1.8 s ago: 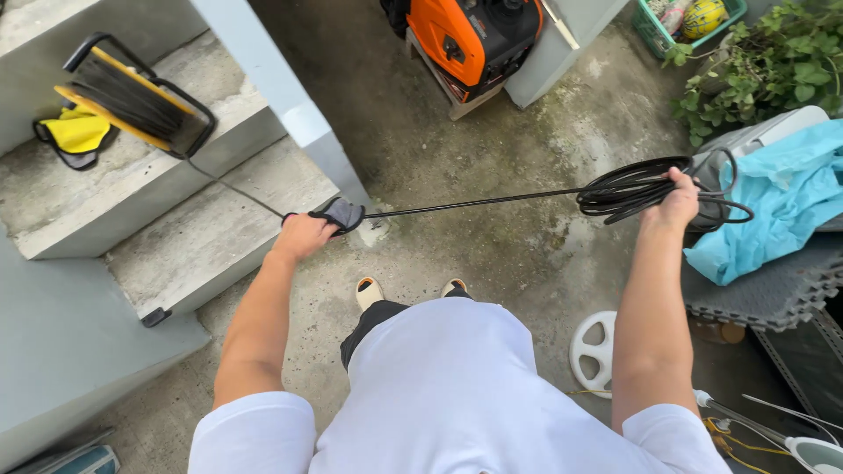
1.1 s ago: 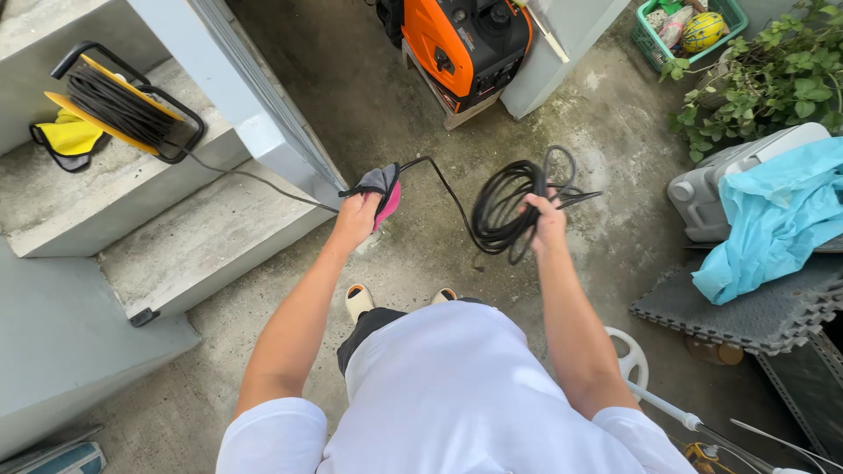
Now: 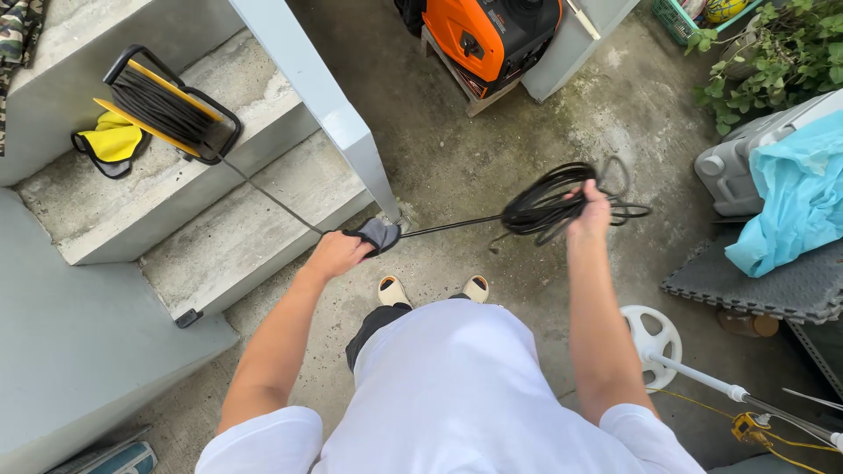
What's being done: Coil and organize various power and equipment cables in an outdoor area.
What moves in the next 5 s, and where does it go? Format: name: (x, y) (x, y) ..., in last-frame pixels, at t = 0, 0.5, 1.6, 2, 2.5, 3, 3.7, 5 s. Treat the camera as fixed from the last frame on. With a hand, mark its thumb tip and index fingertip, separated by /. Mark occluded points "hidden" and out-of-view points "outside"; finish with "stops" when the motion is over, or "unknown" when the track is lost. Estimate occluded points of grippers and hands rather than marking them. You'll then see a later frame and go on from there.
coiled black cable: (553, 201) (739, 204) (461, 205) (507, 191) (651, 191) (659, 183) (419, 228) (349, 397)
pink and gray cloth: (377, 236) (373, 223) (458, 222) (449, 215) (394, 228) (392, 203) (429, 253) (397, 432)
yellow and black cable reel: (167, 109) (167, 109) (167, 109) (167, 109) (167, 109) (167, 109) (159, 152) (247, 282)
left hand: (368, 251)/(363, 256) (375, 229)/(365, 238) (458, 240)/(446, 247) (445, 229)/(430, 239) (386, 246)/(386, 245) (390, 202)/(392, 216) (430, 270)/(429, 268) (399, 436)/(391, 422)
right hand: (592, 178)/(588, 185) (805, 193)/(797, 192) (473, 191)/(477, 183) (522, 182)/(533, 163) (695, 175)/(697, 178) (695, 179)/(704, 178) (440, 215)/(443, 212) (334, 406)/(308, 384)

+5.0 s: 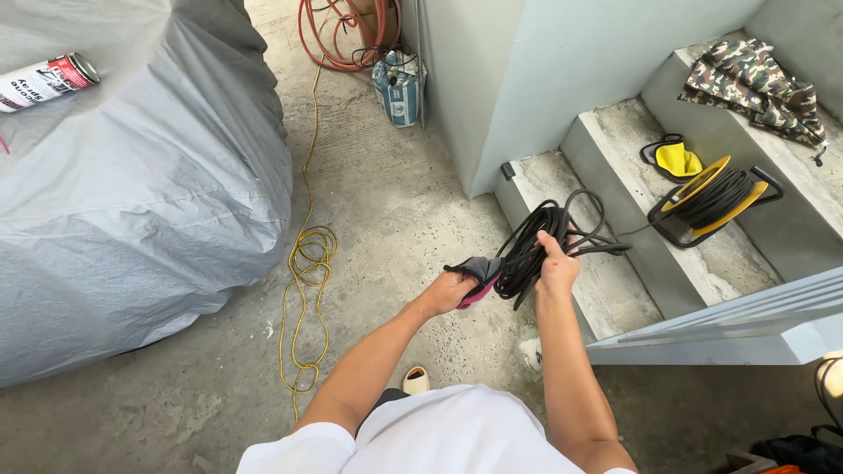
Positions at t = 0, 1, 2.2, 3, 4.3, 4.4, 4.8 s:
coiled black cable: (536, 248) (739, 264) (589, 336) (627, 456) (616, 340) (611, 339) (587, 358)
pink and gray cloth: (477, 278) (494, 350) (445, 218) (531, 252) (628, 345) (624, 346) (594, 366)
yellow and black cable reel: (713, 200) hidden (762, 187) (729, 160) (802, 127) (802, 130) (818, 133)
left hand: (479, 279)/(483, 275) (498, 359)/(495, 355) (440, 205)/(446, 212) (530, 255)/(523, 251) (616, 344)/(609, 339) (612, 347)/(606, 341) (576, 352)/(586, 343)
right hand: (540, 234)/(559, 219) (756, 250)/(785, 236) (599, 316)/(604, 304) (673, 469)/outside (656, 365)/(654, 362) (648, 364)/(649, 368) (610, 389)/(607, 391)

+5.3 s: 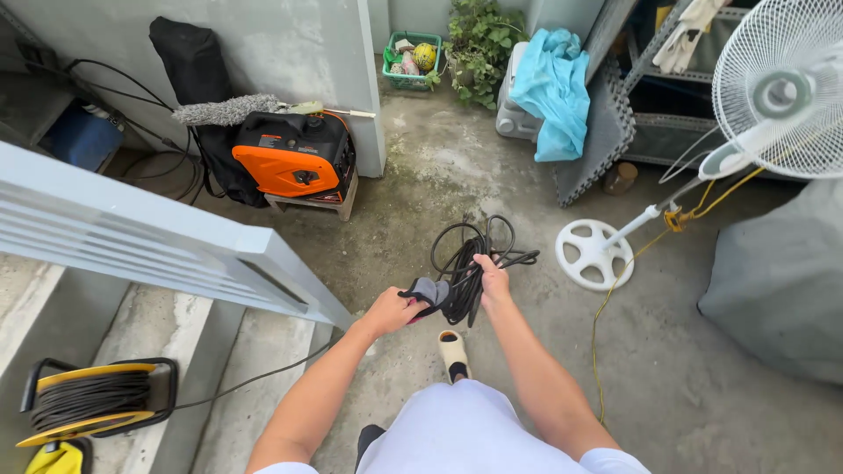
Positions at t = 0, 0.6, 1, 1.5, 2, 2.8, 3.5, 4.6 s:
coiled black cable: (468, 276) (474, 335) (537, 358) (571, 402) (403, 426) outside (425, 414) (453, 162)
pink and gray cloth: (425, 295) (442, 337) (372, 382) (314, 358) (304, 380) outside (340, 427) (372, 263)
left hand: (425, 307)/(414, 312) (442, 348)/(430, 349) (368, 394)/(363, 393) (311, 349)/(312, 346) (305, 384)/(312, 390) outside (338, 422)/(346, 418) (376, 262)/(378, 281)
right hand: (479, 256)/(482, 255) (489, 306)/(493, 303) (553, 323)/(557, 323) (576, 391)/(598, 372) (395, 416)/(419, 382) (376, 454)/(373, 432) (426, 395)/(426, 378) (458, 146)/(455, 129)

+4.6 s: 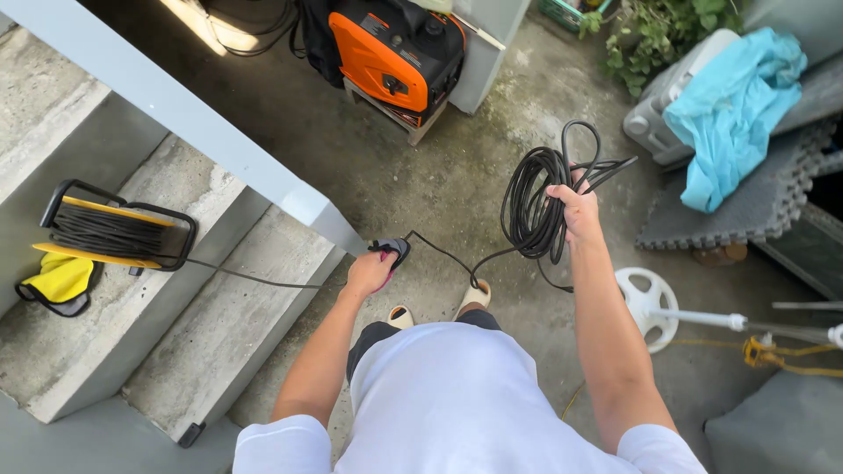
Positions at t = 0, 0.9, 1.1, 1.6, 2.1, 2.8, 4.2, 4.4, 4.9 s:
coiled black cable: (537, 201) (449, 99) (431, 80) (424, 67) (422, 98) (445, 112) (486, 436) outside outside
pink and gray cloth: (391, 252) (383, 210) (376, 203) (433, 101) (460, 108) (453, 111) (516, 409) (486, 452) outside
yellow and black cable reel: (112, 232) (112, 232) (112, 232) (112, 232) (112, 232) (112, 232) (112, 232) (159, 224) (128, 252)
small translucent spray bottle with yellow base: (432, 18) (432, 18) (432, 18) (432, 18) (432, 18) outside (447, 305) (412, 336) (305, 431)
left hand: (395, 255)/(388, 271) (368, 202)/(377, 200) (370, 194)/(374, 203) (405, 90)/(421, 74) (431, 90)/(423, 89) (441, 114)/(439, 114) (484, 399)/(469, 410) (458, 436)/(440, 451) outside
right hand: (553, 190)/(563, 164) (447, 88)/(426, 72) (427, 70)/(407, 55) (425, 69)/(398, 53) (454, 86)/(413, 74) (462, 15)/outside (455, 325)/(424, 327) (417, 360)/(384, 361) (295, 462)/(274, 456)

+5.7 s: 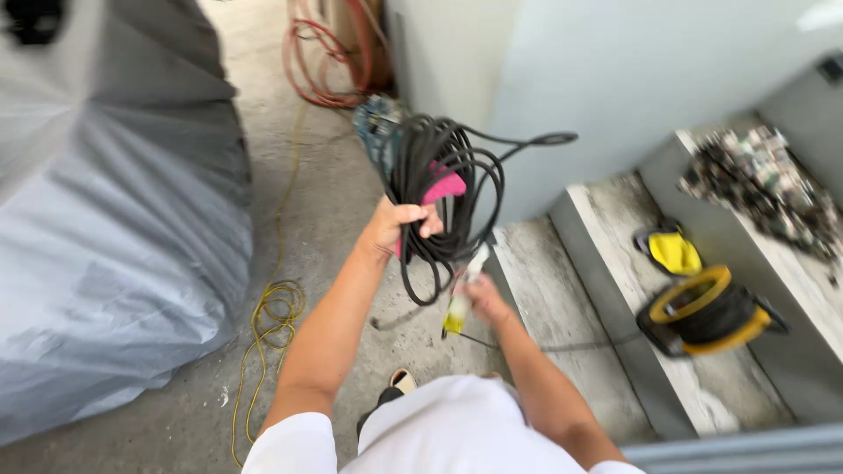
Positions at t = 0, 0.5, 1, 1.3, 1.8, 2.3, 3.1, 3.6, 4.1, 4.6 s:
coiled black cable: (441, 187) (637, 77) (703, 50) (668, 78) (626, 85) (561, 80) (528, 16) outside outside outside
pink and gray cloth: (435, 195) (578, 98) (652, 88) (624, 119) (596, 130) (543, 131) (537, 81) (563, 45) (654, 48) (727, 12)
yellow and black cable reel: (706, 312) (567, 242) stops
small translucent spray bottle with yellow base: (464, 292) (678, 187) (672, 182) (662, 162) (642, 166) (634, 97) (603, 22) outside (704, 15) outside
left hand: (419, 212)/(434, 190) (529, 142)/(554, 112) (621, 116)/(620, 99) (616, 140)/(611, 131) (595, 127)/(586, 124) (546, 115)/(541, 114) (531, 59)/(530, 61) (567, 26)/(575, 40) (675, 32)/(681, 44) (755, 13)/(749, 20)
right hand: (458, 286)/(456, 275) (634, 197)/(660, 183) (632, 198)/(637, 183) (625, 183)/(627, 169) (611, 182)/(611, 156) (589, 123)/(575, 102) (568, 66)/(536, 55) (581, 36)/(573, 28) (669, 48)/(669, 49) (732, 31)/(770, 17)

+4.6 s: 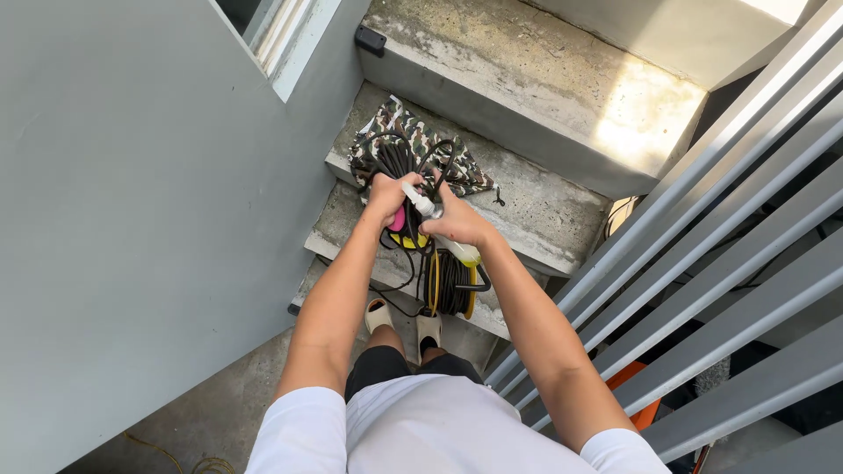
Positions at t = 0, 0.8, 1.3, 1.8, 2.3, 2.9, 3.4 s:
coiled black cable: (393, 171) (373, 86) (397, 101) stops
pink and gray cloth: (396, 215) (399, 112) (387, 135) (405, 130) (472, 237) (452, 242) (452, 242)
yellow and black cable reel: (450, 282) (450, 282) (450, 282) (450, 282) (471, 234) (449, 249) (449, 249)
small translucent spray bottle with yellow base: (444, 228) (447, 143) (448, 136) (477, 144) stops
left hand: (418, 177)/(419, 180) (413, 143)/(398, 121) (371, 115)/(373, 118) (411, 135)/(407, 134) (470, 265)/(468, 249) (426, 254)/(444, 238) (420, 304)/(417, 271)
right hand: (421, 234)/(435, 176) (439, 140)/(457, 139) (440, 161)/(464, 134) (471, 209)/(490, 196) (471, 257)/(480, 245) (468, 268)/(460, 251) (466, 330)/(437, 294)

